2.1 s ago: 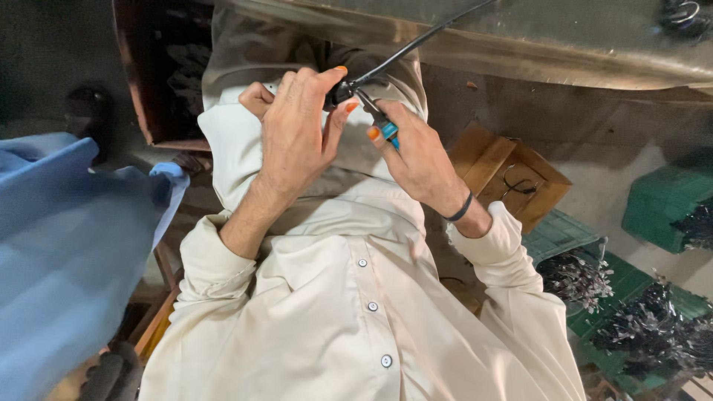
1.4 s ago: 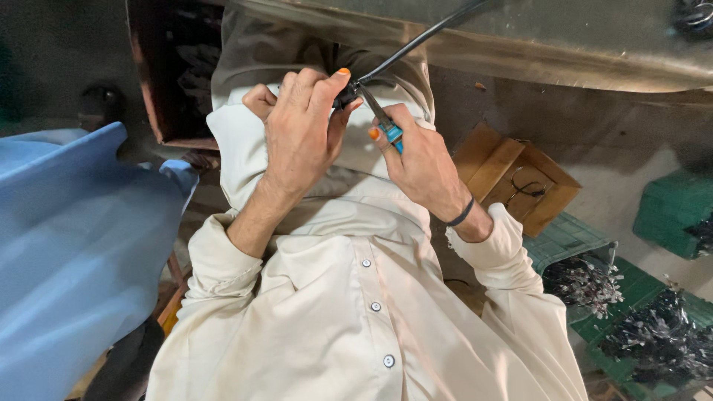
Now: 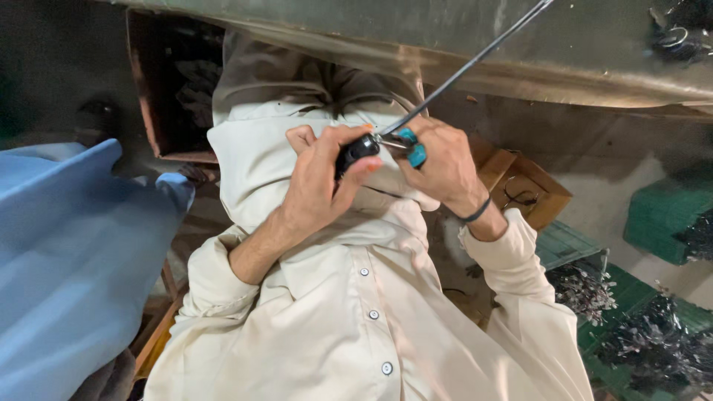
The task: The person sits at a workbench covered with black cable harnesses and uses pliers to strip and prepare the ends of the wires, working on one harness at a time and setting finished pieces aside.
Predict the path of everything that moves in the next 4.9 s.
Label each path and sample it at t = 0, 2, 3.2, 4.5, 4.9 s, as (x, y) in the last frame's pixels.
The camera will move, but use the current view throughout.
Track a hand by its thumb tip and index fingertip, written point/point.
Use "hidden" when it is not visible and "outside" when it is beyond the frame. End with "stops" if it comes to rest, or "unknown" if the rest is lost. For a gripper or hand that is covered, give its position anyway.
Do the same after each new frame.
blue-handled needle-nose pliers: (404, 145) outside stops
black cable harness with key switch: hidden hidden (269, 1) (455, 67) (526, 117)
right hand: (392, 145)/(397, 134) outside (373, 134)/(381, 139) (418, 89)/(414, 84) (425, 125)/(426, 106)

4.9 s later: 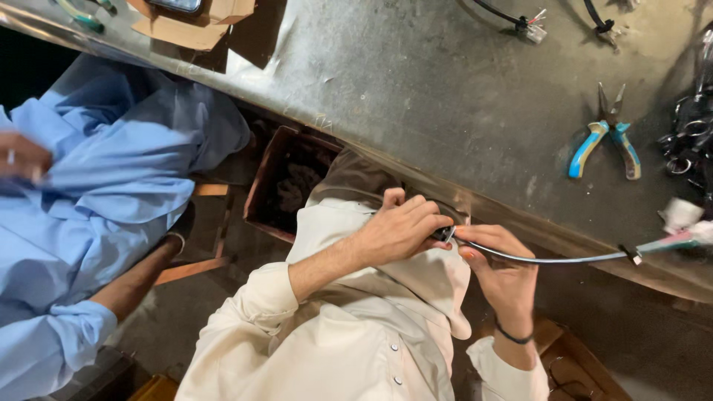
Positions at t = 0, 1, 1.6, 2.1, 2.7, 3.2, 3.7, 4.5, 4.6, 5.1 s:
black cable harness with key switch: (540, 261) (498, 216) (513, 230) (509, 226) (480, 276) (479, 242) (478, 249) (536, 279) (533, 288) (529, 310)
left hand: (445, 252)/(448, 224) (436, 234)/(442, 208) (430, 247)/(442, 232) (420, 238)/(431, 238) (415, 250)/(426, 246) (399, 225)/(395, 210) (409, 240)/(401, 233) (412, 261)/(417, 242) (413, 263)/(418, 244) (426, 271)/(428, 255)
right hand: (463, 247)/(466, 234) (546, 209)/(539, 210) (566, 222)/(584, 212) (532, 219)/(552, 214) (569, 272)/(520, 247) (543, 256)/(533, 242) (500, 259)/(508, 255) (456, 269)/(468, 254) (454, 274)/(467, 262) (443, 277)/(451, 262)

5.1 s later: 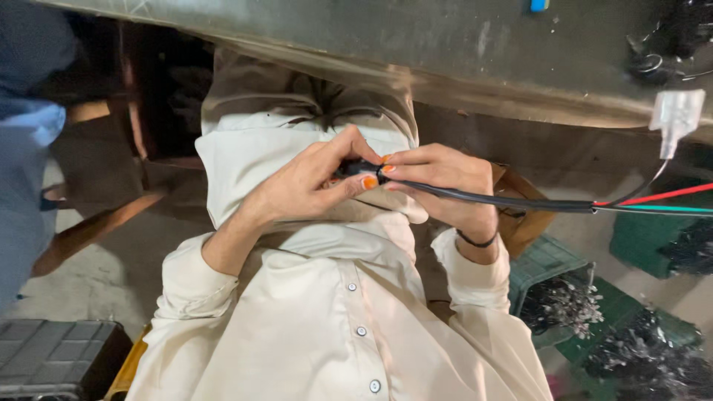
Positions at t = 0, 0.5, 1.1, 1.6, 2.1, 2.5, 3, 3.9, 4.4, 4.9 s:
blue-handled needle-nose pliers: (539, 6) (539, 6) (539, 6) (539, 6) (539, 6) (539, 6) outside (393, 123) (381, 131) (368, 140)
black cable harness with key switch: (490, 200) (511, 183) (506, 213) (516, 210) (472, 147) (455, 136) (440, 8) (436, 71) (382, 62) (379, 69)
left hand: (367, 182)/(366, 159) (376, 179)/(376, 154) (382, 190)/(379, 166) (390, 193)/(393, 169) (399, 170)/(434, 130) (377, 143)/(404, 96) (358, 113)/(341, 75) (359, 134)/(349, 112) (345, 124)/(326, 99) (342, 127)/(322, 105)
right hand: (388, 186)/(395, 167) (393, 178)/(402, 160) (395, 190)/(400, 178) (405, 203)/(407, 186) (411, 176)/(417, 166) (406, 133)/(404, 123) outside (397, 119)/(393, 101) (377, 137)/(385, 116) (370, 153)/(368, 125)

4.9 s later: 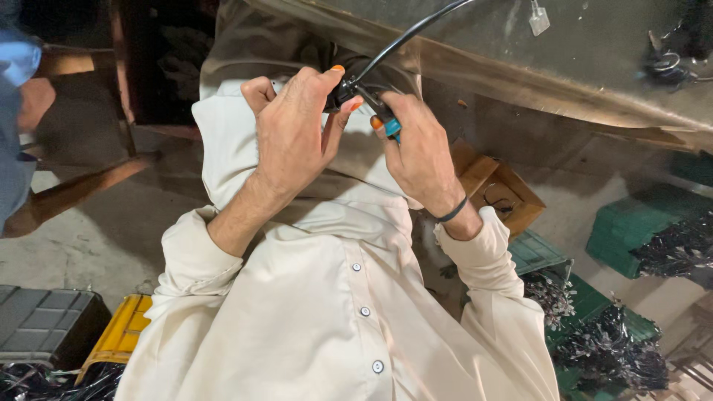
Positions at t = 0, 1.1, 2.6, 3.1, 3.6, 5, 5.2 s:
blue-handled needle-nose pliers: (382, 115) (407, 143) outside stops
black cable harness with key switch: (401, 39) (465, 112) hidden hidden hidden hidden hidden
black cable harness with key switch: hidden hidden hidden hidden (449, 83) (387, 87) (478, 122)
left hand: (356, 99)/(338, 73) (378, 173)/(369, 137) unknown
right hand: (380, 130)/(381, 101) (385, 115)/(400, 127) outside outside (446, 58)/(482, 57) (457, 170)/(485, 185) (449, 174)/(481, 149)

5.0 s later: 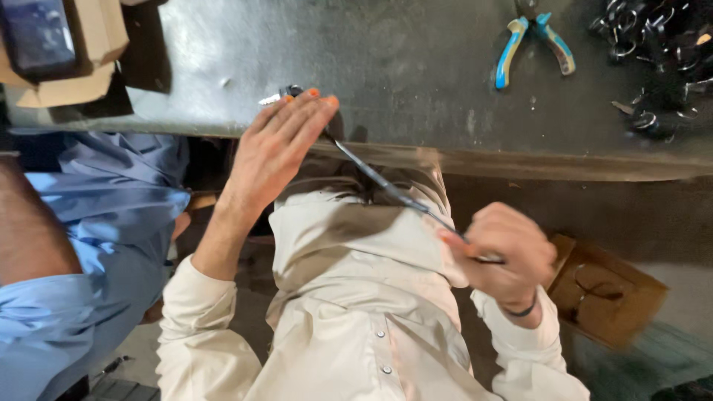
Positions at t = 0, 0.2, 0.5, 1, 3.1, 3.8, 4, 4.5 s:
blue-handled needle-nose pliers: (530, 30) (530, 30) (530, 30) hidden (518, 75) (380, 198) (377, 204) (375, 216)
black cable harness with key switch: (384, 184) (463, 198) (480, 206) (467, 199) (391, 131) (410, 165) (420, 170) (390, 153)
left hand: (308, 138)/(322, 110) (377, 195)/(362, 165) (381, 220)/(377, 198) (379, 235)/(389, 219) (350, 201)/(334, 170) (356, 207)/(348, 191) (359, 215)/(355, 197) (355, 205)/(342, 188)
right hand: (449, 236)/(476, 246) (440, 239)/(464, 217) (404, 209)/(404, 197) (410, 212)/(405, 206) (510, 67)/(539, 78) (402, 200)/(397, 180) (386, 206)/(387, 190) (380, 228)/(386, 208)

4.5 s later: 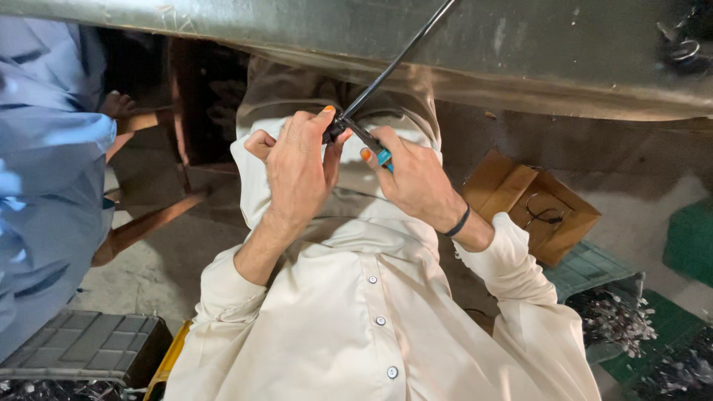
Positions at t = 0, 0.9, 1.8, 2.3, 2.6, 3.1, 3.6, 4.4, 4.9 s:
blue-handled needle-nose pliers: (373, 147) (390, 151) (526, 94) outside outside stops
black cable harness with key switch: (390, 67) (444, 125) (463, 12) hidden hidden hidden hidden hidden hidden
black cable harness with key switch: hidden hidden hidden hidden hidden (365, 20) (336, 34) (356, 98) (471, 129)
left hand: (344, 132)/(329, 111) (368, 174)/(358, 149) (454, 62)/(438, 26) outside unknown
right hand: (370, 159)/(376, 136) (381, 146)/(387, 122) (451, 91)/(474, 70) outside outside (389, 81)/(401, 48) (426, 88)/(430, 70) (418, 162)/(440, 170) (422, 159)/(450, 130)

